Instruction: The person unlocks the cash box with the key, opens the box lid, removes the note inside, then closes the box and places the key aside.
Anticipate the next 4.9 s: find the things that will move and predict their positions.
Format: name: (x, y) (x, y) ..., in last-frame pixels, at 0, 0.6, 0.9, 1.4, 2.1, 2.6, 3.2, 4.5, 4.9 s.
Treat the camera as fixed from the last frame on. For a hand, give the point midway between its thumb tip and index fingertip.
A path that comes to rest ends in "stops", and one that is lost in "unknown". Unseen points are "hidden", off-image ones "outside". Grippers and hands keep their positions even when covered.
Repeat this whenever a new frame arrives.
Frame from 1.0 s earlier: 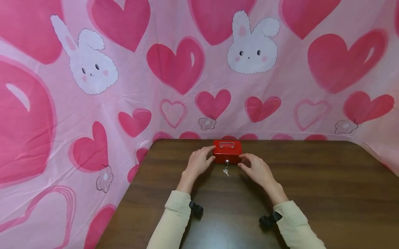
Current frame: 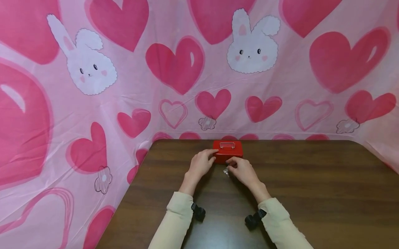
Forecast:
right hand: (228, 166) (228, 166) (229, 166) (229, 167) (233, 164) (242, 157) stops

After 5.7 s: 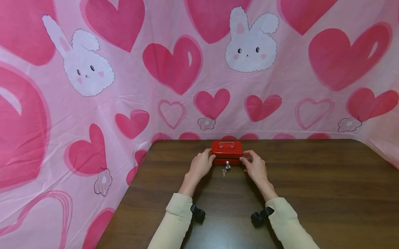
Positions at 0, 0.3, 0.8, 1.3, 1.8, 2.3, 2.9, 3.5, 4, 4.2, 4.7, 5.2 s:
left hand: (214, 154) (214, 154) (214, 151) (213, 144) (213, 141) (213, 138) (214, 137) (212, 140) (212, 150) (212, 154) (212, 157) (215, 159)
right hand: (242, 157) (242, 156) (243, 155) (243, 149) (242, 144) (242, 140) (241, 137) (242, 139) (241, 152) (241, 155) (240, 156) (239, 157)

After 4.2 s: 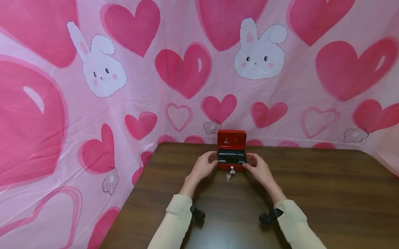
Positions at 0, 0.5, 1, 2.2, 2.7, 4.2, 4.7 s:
black plastic coin tray: (232, 157) (232, 157) (232, 157) (232, 156) (233, 155) (253, 152) (259, 152)
right hand: (247, 160) (245, 161) (244, 162) (244, 163) (245, 161) (268, 156) (275, 157)

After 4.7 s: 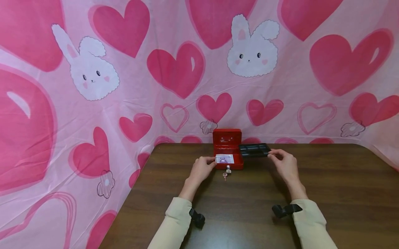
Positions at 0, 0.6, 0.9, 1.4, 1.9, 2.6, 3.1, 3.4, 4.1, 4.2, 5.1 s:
right hand: (271, 154) (275, 156) (272, 159) (270, 159) (268, 157) (265, 155) (260, 153) (255, 154) (238, 153) (236, 153) (229, 156)

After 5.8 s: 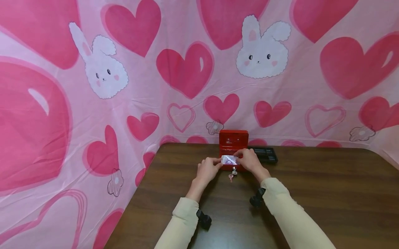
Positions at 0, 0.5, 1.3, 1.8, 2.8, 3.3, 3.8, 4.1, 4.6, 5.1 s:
note card with purple cartoon: (230, 160) (231, 158) (239, 154) (250, 159) (262, 168) (262, 171) (259, 174) stops
right hand: (235, 158) (237, 155) (248, 148) (260, 152) (269, 160) (267, 164) (266, 164) (265, 161) (262, 158) (254, 158)

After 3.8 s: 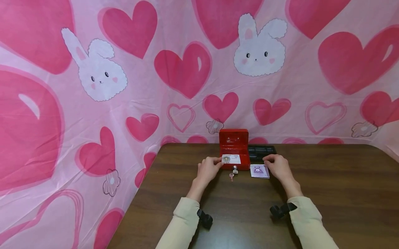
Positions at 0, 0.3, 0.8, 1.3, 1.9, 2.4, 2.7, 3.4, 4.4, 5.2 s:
right hand: (266, 162) (265, 159) (262, 157) (253, 156) (243, 155) (239, 155) (238, 156) (236, 158) (234, 158) (242, 148)

